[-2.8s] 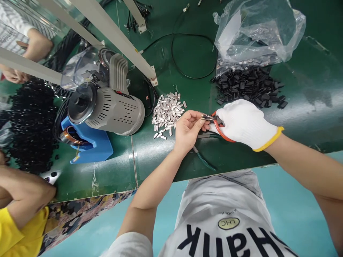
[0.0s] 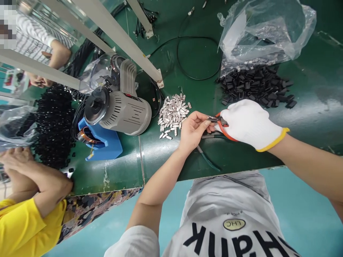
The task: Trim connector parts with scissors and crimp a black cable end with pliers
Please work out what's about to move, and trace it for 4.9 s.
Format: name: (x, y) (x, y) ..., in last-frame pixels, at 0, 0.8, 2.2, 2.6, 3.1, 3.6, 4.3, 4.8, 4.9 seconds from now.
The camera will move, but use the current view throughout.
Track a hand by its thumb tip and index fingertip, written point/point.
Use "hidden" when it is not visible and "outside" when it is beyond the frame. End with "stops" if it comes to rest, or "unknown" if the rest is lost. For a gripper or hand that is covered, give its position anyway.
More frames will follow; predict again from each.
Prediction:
red-handled scissors: (219, 120) (219, 119) (248, 108) (209, 115) (251, 96) (237, 94) (230, 100) stops
small black connector part: (211, 119) (211, 118) (185, 110) (193, 112) (215, 112) (214, 96) (208, 95) (214, 97) (214, 97)
left hand: (213, 120)/(208, 121) (212, 119)/(207, 119) (184, 108)/(182, 110) (194, 112)/(190, 112) (215, 112)/(208, 109) (212, 96)/(210, 96) (206, 95)/(204, 95) (213, 99)/(209, 100) (213, 99)/(209, 100)
right hand: (218, 123)/(231, 122) (220, 123)/(231, 122) (230, 117)/(223, 109) (196, 114)/(196, 109) (232, 98)/(227, 96) (223, 103)/(227, 101) (222, 109)/(234, 102) (226, 108)/(235, 105) (224, 110)/(236, 106)

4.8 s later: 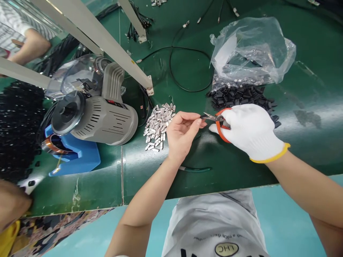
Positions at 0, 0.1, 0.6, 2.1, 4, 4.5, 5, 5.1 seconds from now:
red-handled scissors: (218, 120) (218, 120) (218, 121) (220, 125) hidden (219, 129) (216, 130) (216, 131)
small black connector part: (203, 117) (203, 117) (203, 117) (210, 123) (210, 126) (206, 123) (203, 124) (203, 125)
left hand: (202, 119)/(198, 118) (202, 119)/(198, 118) (201, 119)/(198, 119) (211, 126)/(205, 124) (211, 128)/(206, 126) (206, 123)/(202, 121) (201, 119)/(199, 133) (201, 120)/(200, 132)
right hand: (215, 126)/(225, 123) (214, 128)/(225, 123) (212, 128)/(224, 124) (213, 133)/(229, 131) unknown

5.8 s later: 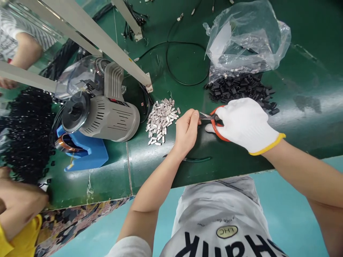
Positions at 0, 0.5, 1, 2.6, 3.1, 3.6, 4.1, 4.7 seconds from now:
small black connector part: (201, 116) (203, 115) (204, 115) (195, 112) (196, 111) (198, 111) (196, 110) (201, 117)
left hand: (198, 109)/(198, 125) (201, 111)/(200, 124) (202, 110)/(201, 123) (189, 110)/(198, 120) (192, 112)/(202, 121) (197, 113)/(203, 124) (193, 109)/(197, 123) (201, 113)/(195, 128)

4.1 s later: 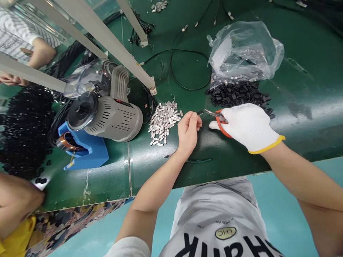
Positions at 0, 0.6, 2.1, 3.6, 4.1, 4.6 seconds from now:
red-handled scissors: (218, 120) (219, 121) (256, 94) (310, 67) (318, 63) (286, 78)
small black connector part: (200, 113) (204, 119) hidden hidden hidden hidden
left hand: (198, 111)/(200, 125) (205, 115)/(198, 129) (187, 109)/(185, 122) (223, 74)/(224, 80) (231, 60)/(232, 62) (232, 59)/(238, 57)

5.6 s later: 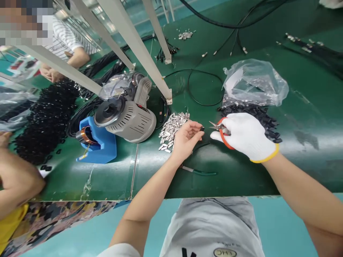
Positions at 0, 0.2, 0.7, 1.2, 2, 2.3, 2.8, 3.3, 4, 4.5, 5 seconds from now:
red-handled scissors: (221, 129) (220, 133) (219, 137) (218, 137) (218, 141) stops
small black connector part: (203, 128) (206, 131) (207, 134) stops
left hand: (206, 133)/(202, 128) (205, 133)/(205, 130) (206, 134)/(203, 132) (207, 134)/(204, 134) (206, 136)/(203, 136) (208, 135)/(206, 134) (208, 134)/(208, 135) (208, 136)/(208, 137) (207, 136)/(207, 136) (209, 138)/(208, 140) (208, 137)/(206, 139)
right hand: (215, 134)/(226, 133) (216, 138)/(229, 137) (215, 141)/(228, 139) (214, 142)/(228, 139) (214, 144)/(229, 144) (210, 144)/(225, 143) (212, 144)/(225, 142) (210, 147)/(226, 145) stops

